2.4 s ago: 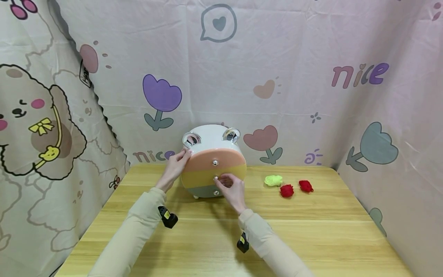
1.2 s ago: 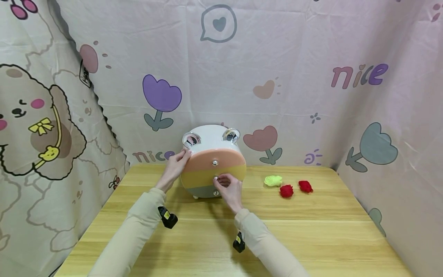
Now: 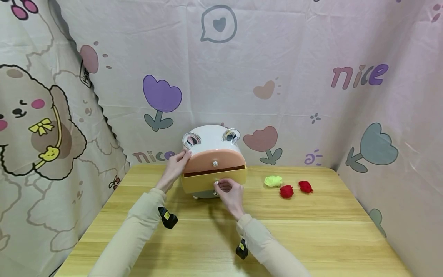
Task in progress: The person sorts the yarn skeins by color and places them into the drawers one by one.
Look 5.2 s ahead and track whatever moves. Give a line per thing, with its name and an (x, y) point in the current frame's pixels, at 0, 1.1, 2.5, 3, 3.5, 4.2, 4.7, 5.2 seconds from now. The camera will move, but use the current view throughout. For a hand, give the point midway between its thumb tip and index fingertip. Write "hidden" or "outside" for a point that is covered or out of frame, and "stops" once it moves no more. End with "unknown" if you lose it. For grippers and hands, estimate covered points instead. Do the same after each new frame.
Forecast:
yellow drawer: (214, 181) (215, 187) (217, 193) stops
right hand: (210, 186) (213, 195) (213, 204) (213, 204) (218, 204) (248, 196) (273, 189) (287, 188)

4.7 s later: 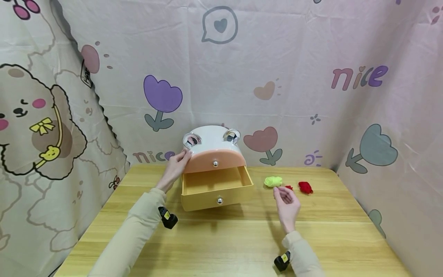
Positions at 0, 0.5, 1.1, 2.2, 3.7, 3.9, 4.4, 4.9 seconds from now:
red yarn skein: (288, 189) (288, 189) (288, 189) (287, 190) (285, 183) (281, 178) (262, 170) (239, 171)
right hand: (273, 190) (288, 189) (288, 191) (284, 192) (283, 183) (278, 178) (259, 170) (235, 171)

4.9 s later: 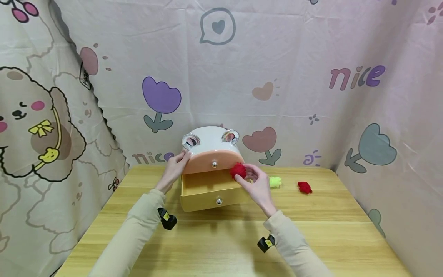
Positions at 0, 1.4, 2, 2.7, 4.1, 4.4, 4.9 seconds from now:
red yarn skein: (238, 172) (201, 189) stops
right hand: (234, 172) (204, 179) (211, 178) (252, 176) (301, 183) stops

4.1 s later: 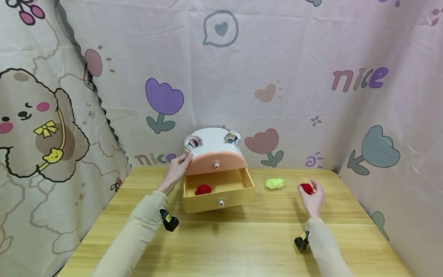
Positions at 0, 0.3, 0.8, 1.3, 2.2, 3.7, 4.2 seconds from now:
red yarn skein: (307, 189) (307, 189) (306, 189) (307, 189) (304, 187) (299, 186) (294, 184)
right hand: (303, 185) (304, 186) (304, 188) (305, 189) (304, 190) (298, 189) (294, 186)

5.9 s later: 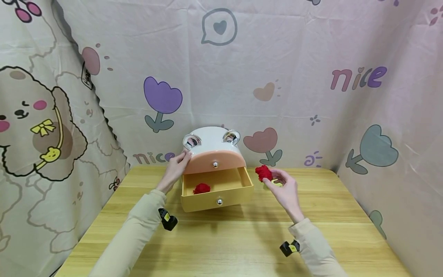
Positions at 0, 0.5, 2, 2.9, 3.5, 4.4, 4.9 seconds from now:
red yarn skein: (264, 173) (253, 172) (225, 188) stops
right hand: (263, 176) (251, 176) (234, 177) (237, 186) (225, 199) (218, 204) (215, 206)

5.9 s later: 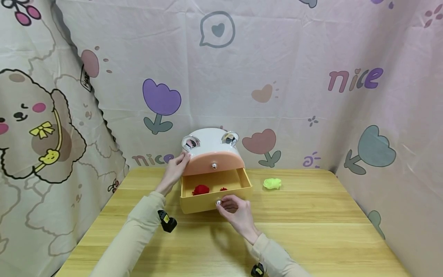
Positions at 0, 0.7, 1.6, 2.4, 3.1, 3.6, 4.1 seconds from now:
yellow drawer: (216, 195) (215, 193) (214, 187) (213, 183) (211, 181) stops
right hand: (213, 208) (212, 203) (211, 195) (211, 189) (210, 185) stops

